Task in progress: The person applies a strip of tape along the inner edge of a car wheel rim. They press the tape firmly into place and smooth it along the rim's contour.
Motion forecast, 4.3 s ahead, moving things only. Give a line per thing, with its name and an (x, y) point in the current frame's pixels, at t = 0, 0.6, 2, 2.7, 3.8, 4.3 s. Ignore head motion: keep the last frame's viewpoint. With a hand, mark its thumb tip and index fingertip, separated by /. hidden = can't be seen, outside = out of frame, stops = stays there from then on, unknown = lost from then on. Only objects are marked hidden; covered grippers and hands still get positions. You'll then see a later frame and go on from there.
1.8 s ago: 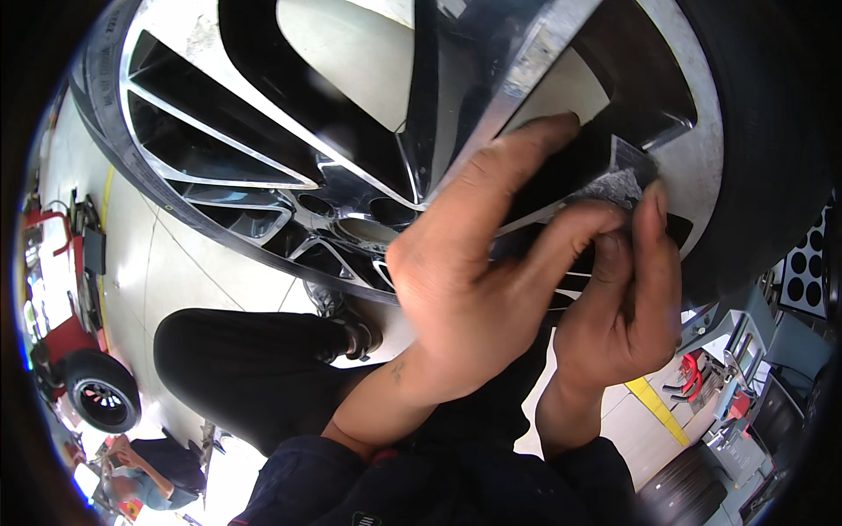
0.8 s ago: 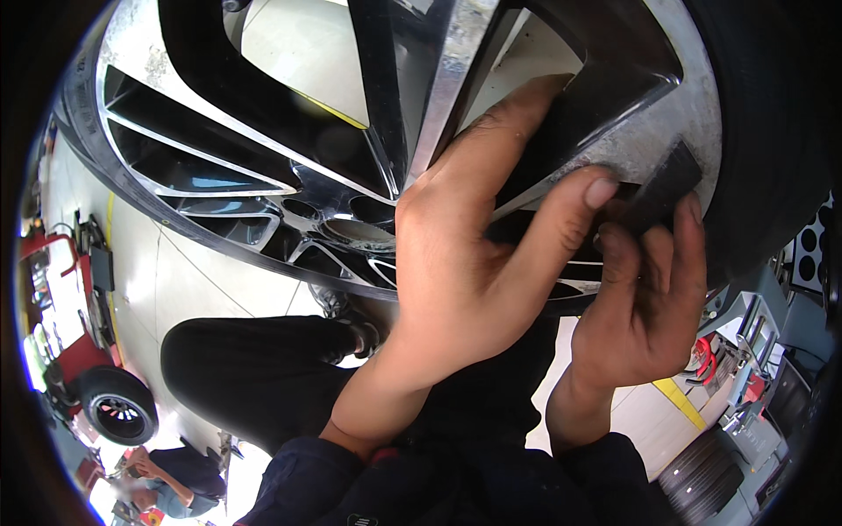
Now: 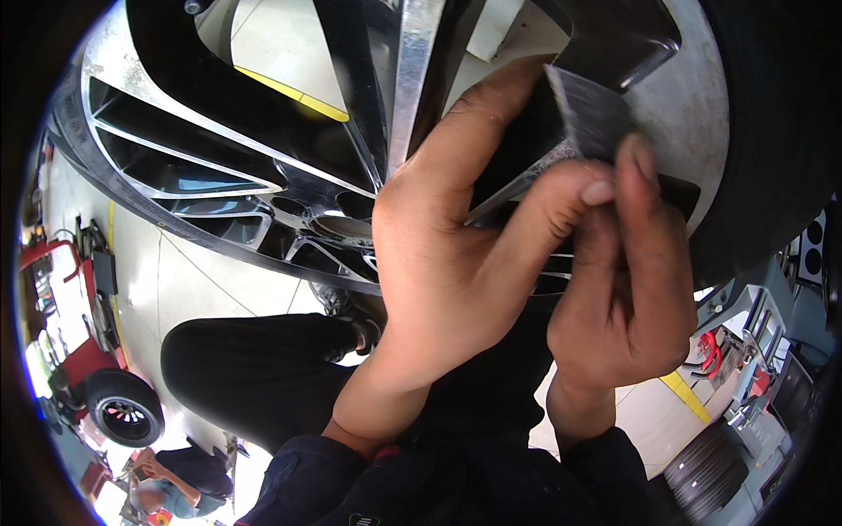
small dark flat scraper blade: (592, 118) (654, 142) (629, 118) (622, 141) (615, 156) (605, 177)
left hand: (580, 184)/(521, 63) (588, 193)/(531, 72) (588, 189)/(534, 70) (590, 174)/(543, 78) (590, 199)/(537, 81) (601, 217)/(549, 86)
right hand: (591, 212)/(617, 154) (620, 222)/(657, 168) (623, 201)/(645, 133) (613, 213)/(626, 165) (610, 219)/(629, 167) (605, 228)/(622, 190)

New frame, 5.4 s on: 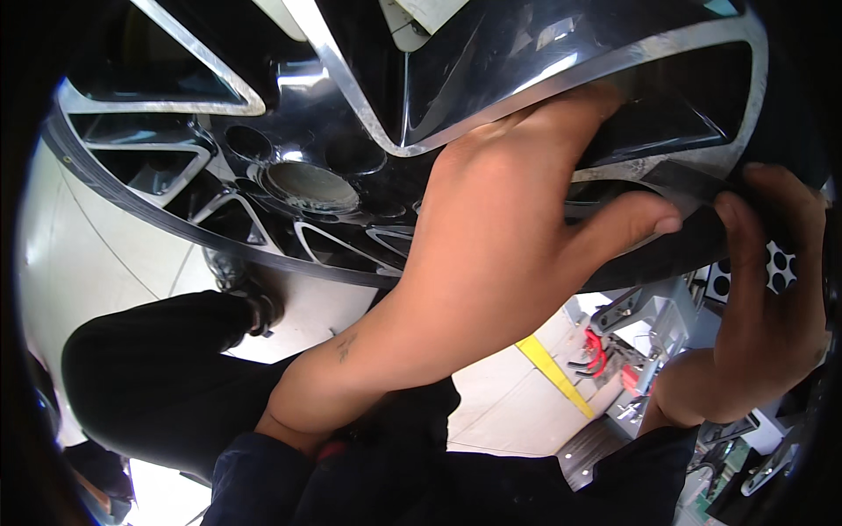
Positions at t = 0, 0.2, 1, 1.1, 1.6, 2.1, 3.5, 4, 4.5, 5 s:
small dark flat scraper blade: (688, 181) (699, 170) (708, 164) (711, 184) (726, 297) (661, 179) (641, 141) (682, 168) stops
black and silver car wheel with tire: (375, 125) (361, 141) (343, 142) (344, 141) (405, 126) (406, 136) (434, 137) (416, 133) stops
left hand: (647, 232)/(608, 109) (645, 206)/(606, 122) (642, 199)/(599, 142) (636, 202)/(597, 137) (637, 197)/(615, 109) (603, 215)/(599, 98) (629, 215)/(603, 90) (616, 221)/(600, 99) (619, 225)/(603, 101) (629, 221)/(619, 118)
right hand: (738, 227)/(744, 192) (733, 236)/(736, 198) (715, 242)/(716, 191) (711, 237)/(711, 183) (713, 315)/(734, 288) (637, 215)/(682, 191) (632, 214)/(665, 178) (656, 224)/(690, 187) (653, 224)/(686, 188) (664, 224)/(690, 192)

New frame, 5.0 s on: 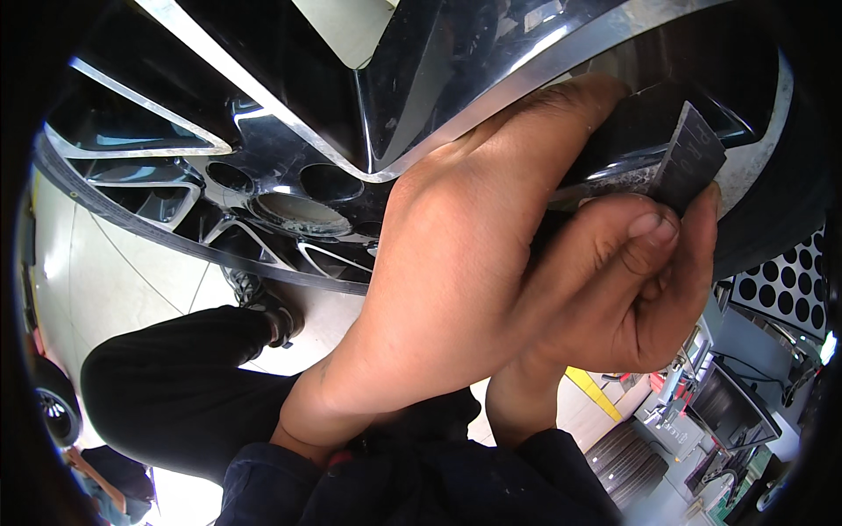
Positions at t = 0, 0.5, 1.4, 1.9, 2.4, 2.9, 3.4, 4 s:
small dark flat scraper blade: (688, 158) (676, 157) (670, 158) (662, 179) (651, 177) (644, 183) (618, 195) (648, 267)
black and silver car wheel with tire: (362, 147) (360, 150) (356, 148) (343, 134) (343, 134) (343, 134) (369, 107) (428, 6)
left hand: (625, 220)/(601, 100) (624, 221)/(601, 105) (620, 203)/(590, 96) (617, 197)/(585, 76) (617, 194)/(588, 83) (613, 185)/(590, 85) (613, 175)/(595, 81) (601, 175)/(564, 15)
right hand: (668, 220)/(698, 179) (662, 219)/(693, 180) (649, 211)/(681, 180) (638, 200)/(673, 177) (638, 207)/(657, 178) (611, 198)/(651, 171) (601, 209)/(627, 184) (624, 278)/(645, 256)

